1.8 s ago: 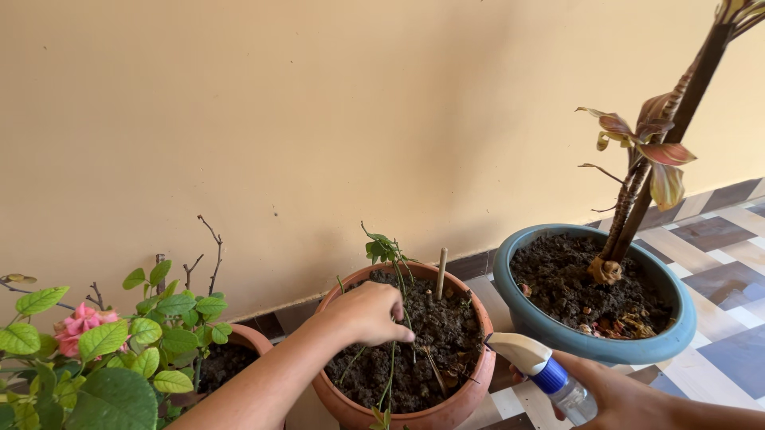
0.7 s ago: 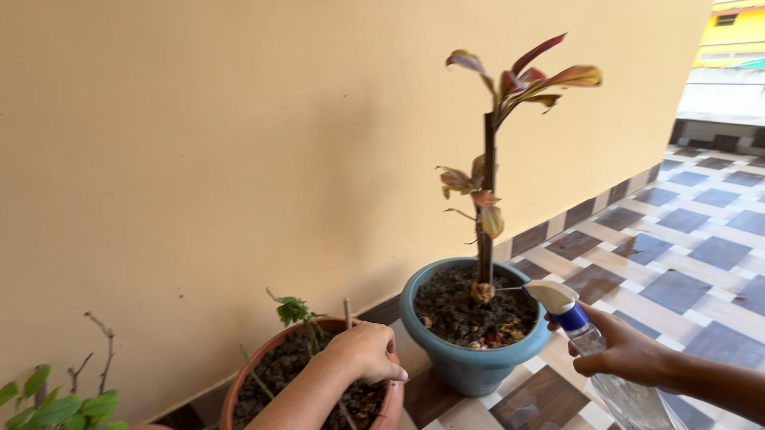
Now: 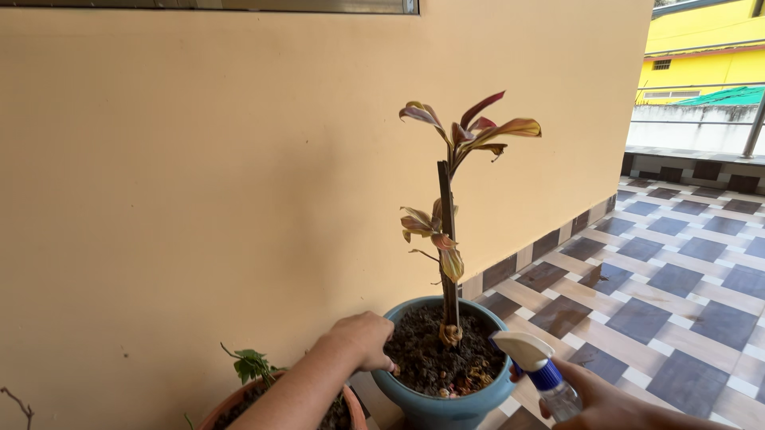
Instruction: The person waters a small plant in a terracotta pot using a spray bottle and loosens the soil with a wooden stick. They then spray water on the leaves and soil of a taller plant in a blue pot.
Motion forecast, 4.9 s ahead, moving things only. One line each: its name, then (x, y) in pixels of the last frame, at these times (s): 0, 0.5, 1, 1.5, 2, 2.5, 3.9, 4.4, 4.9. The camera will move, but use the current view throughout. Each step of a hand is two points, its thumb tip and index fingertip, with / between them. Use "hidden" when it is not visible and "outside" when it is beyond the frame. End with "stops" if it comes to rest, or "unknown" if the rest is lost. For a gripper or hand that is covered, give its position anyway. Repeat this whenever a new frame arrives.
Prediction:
clear spray bottle with white and blue trigger head: (557, 394) (549, 390) (541, 386) (539, 416) (583, 422) (542, 385) (527, 297) (545, 304) (511, 305)
left hand: (390, 374)/(377, 347) (381, 325)/(377, 310) (380, 367)/(378, 352) (378, 383)/(373, 360) (409, 324)/(394, 285) (394, 317)/(383, 282) (460, 255)/(459, 252) (459, 246)/(457, 251) (439, 241)/(441, 249)

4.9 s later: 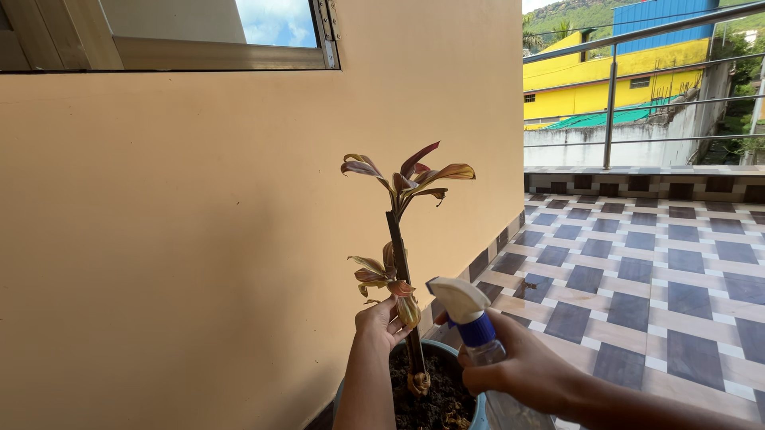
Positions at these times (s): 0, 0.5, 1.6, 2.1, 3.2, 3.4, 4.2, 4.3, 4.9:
clear spray bottle with white and blue trigger head: (493, 363) (484, 356) (468, 369) (478, 373) (483, 393) (491, 377) (474, 364) (472, 362) (470, 357)
left hand: (395, 292)/(398, 300) (401, 283)/(401, 296) (407, 298)/(405, 295) (404, 291)/(408, 297) (410, 289)/(412, 301) (409, 292)/(411, 303) (392, 291)/(395, 297) (397, 291)/(398, 296) (385, 289)/(384, 303)
right hand: (460, 375)/(448, 322) (456, 374)/(449, 322) (436, 384)/(432, 340) (445, 383)/(440, 342) (444, 386)/(443, 338) (459, 380)/(451, 337) (453, 379)/(441, 335) stops

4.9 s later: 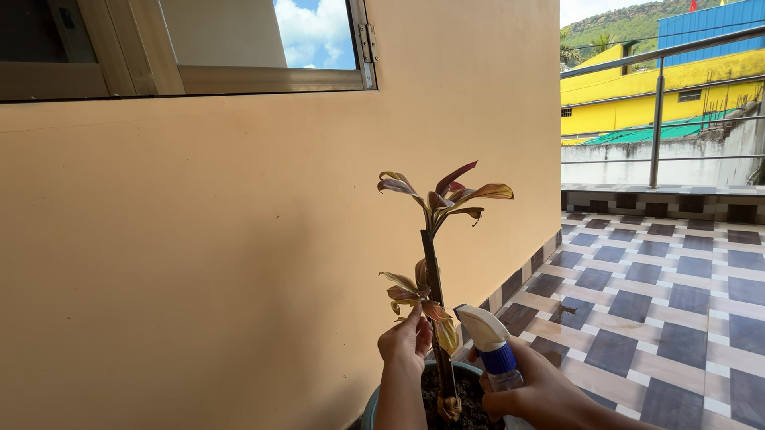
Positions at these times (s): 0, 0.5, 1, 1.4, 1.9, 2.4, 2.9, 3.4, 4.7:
clear spray bottle with white and blue trigger head: (507, 382) (494, 376) (498, 381) (492, 387) (490, 388) (497, 381) (509, 378) (509, 375) (529, 416)
left hand: (416, 306)/(415, 319) (398, 306)/(394, 293) (398, 317)/(396, 297) (399, 321)/(396, 303) (401, 320)/(384, 309) (395, 308)/(401, 318) (432, 317)/(428, 320) (424, 317)/(422, 321) (430, 315)/(428, 320)
right hand: (483, 402)/(474, 355) (470, 401)/(459, 351) (475, 398)/(475, 350) (474, 405)/(464, 361) (469, 407)/(465, 361) (473, 402)/(463, 352) (485, 394)/(480, 351) (483, 392)/(479, 348) (493, 414)/(486, 366)

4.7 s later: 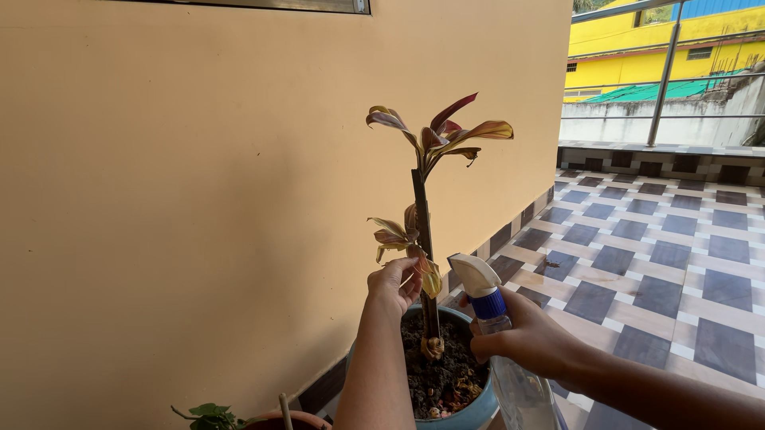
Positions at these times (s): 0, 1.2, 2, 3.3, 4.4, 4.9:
clear spray bottle with white and blue trigger head: (506, 350) (493, 343) (495, 312) (484, 308) (533, 239) (549, 187)
left hand: (415, 259)/(413, 263) (420, 263)/(420, 266) (399, 235)/(401, 254) (398, 230)/(396, 220) (390, 211)/(387, 193) (428, 135)/(415, 133)
right hand: (471, 347)/(467, 305) (461, 349)/(459, 302) (468, 328)/(462, 285) (460, 326)/(459, 282) (494, 214)/(477, 202) (510, 146)/(504, 154)

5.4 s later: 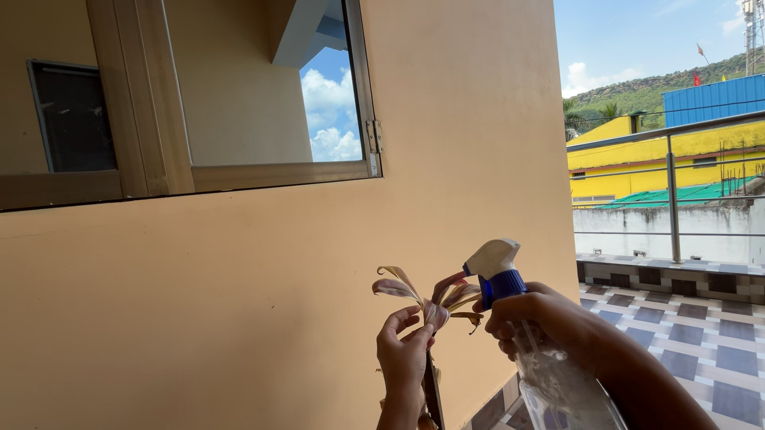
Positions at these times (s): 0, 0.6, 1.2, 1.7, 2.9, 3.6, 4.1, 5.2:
clear spray bottle with white and blue trigger head: (540, 356) (525, 363) (529, 367) (525, 375) (519, 391) (523, 384) (502, 406) (524, 408)
left hand: (428, 326)/(420, 312) (420, 319)/(417, 310) (419, 321)/(422, 303) (416, 319)/(416, 302) (422, 322)/(425, 301) (400, 328)/(398, 312) (405, 327)/(407, 314) (383, 348)/(391, 338)
right hand: (493, 314)/(497, 329) (475, 312)/(481, 326) (478, 319)/(482, 326) (467, 316)/(470, 320) (453, 324)/(457, 333) (457, 316)/(451, 314) (439, 342)/(444, 350) (460, 345)/(456, 342)

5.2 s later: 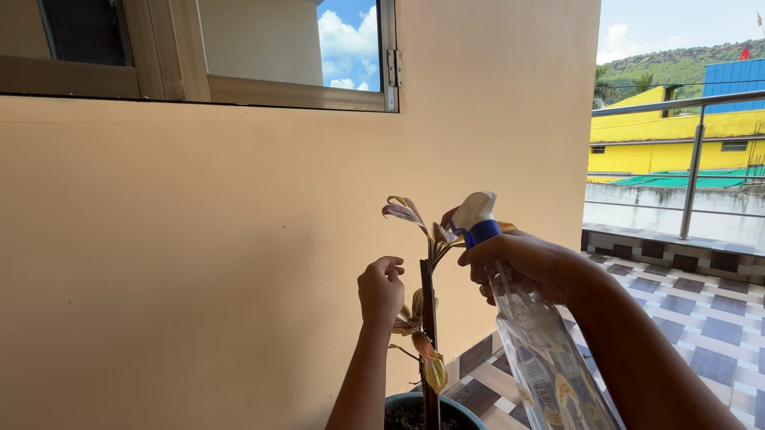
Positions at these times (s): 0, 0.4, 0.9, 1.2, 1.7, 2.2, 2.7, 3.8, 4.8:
clear spray bottle with white and blue trigger head: (526, 322) (521, 324) (521, 332) (515, 336) (514, 337) (517, 344) (512, 354) (516, 397) (524, 424)
left hand: (392, 270)/(400, 263) (392, 273)/(404, 256) (392, 275)/(402, 253) (394, 275)/(402, 251) (391, 274)/(399, 250) (398, 275)/(407, 250) (395, 279)/(401, 249) (388, 306)/(376, 297) (388, 318)/(381, 326)
right hand: (471, 263)/(466, 262) (470, 265)/(471, 268) (470, 274)/(465, 268) (467, 285)/(467, 284) (469, 292)/(461, 283) (474, 303)/(465, 290) (477, 323)/(464, 305) (479, 353)/(466, 333) (475, 367)/(462, 349)

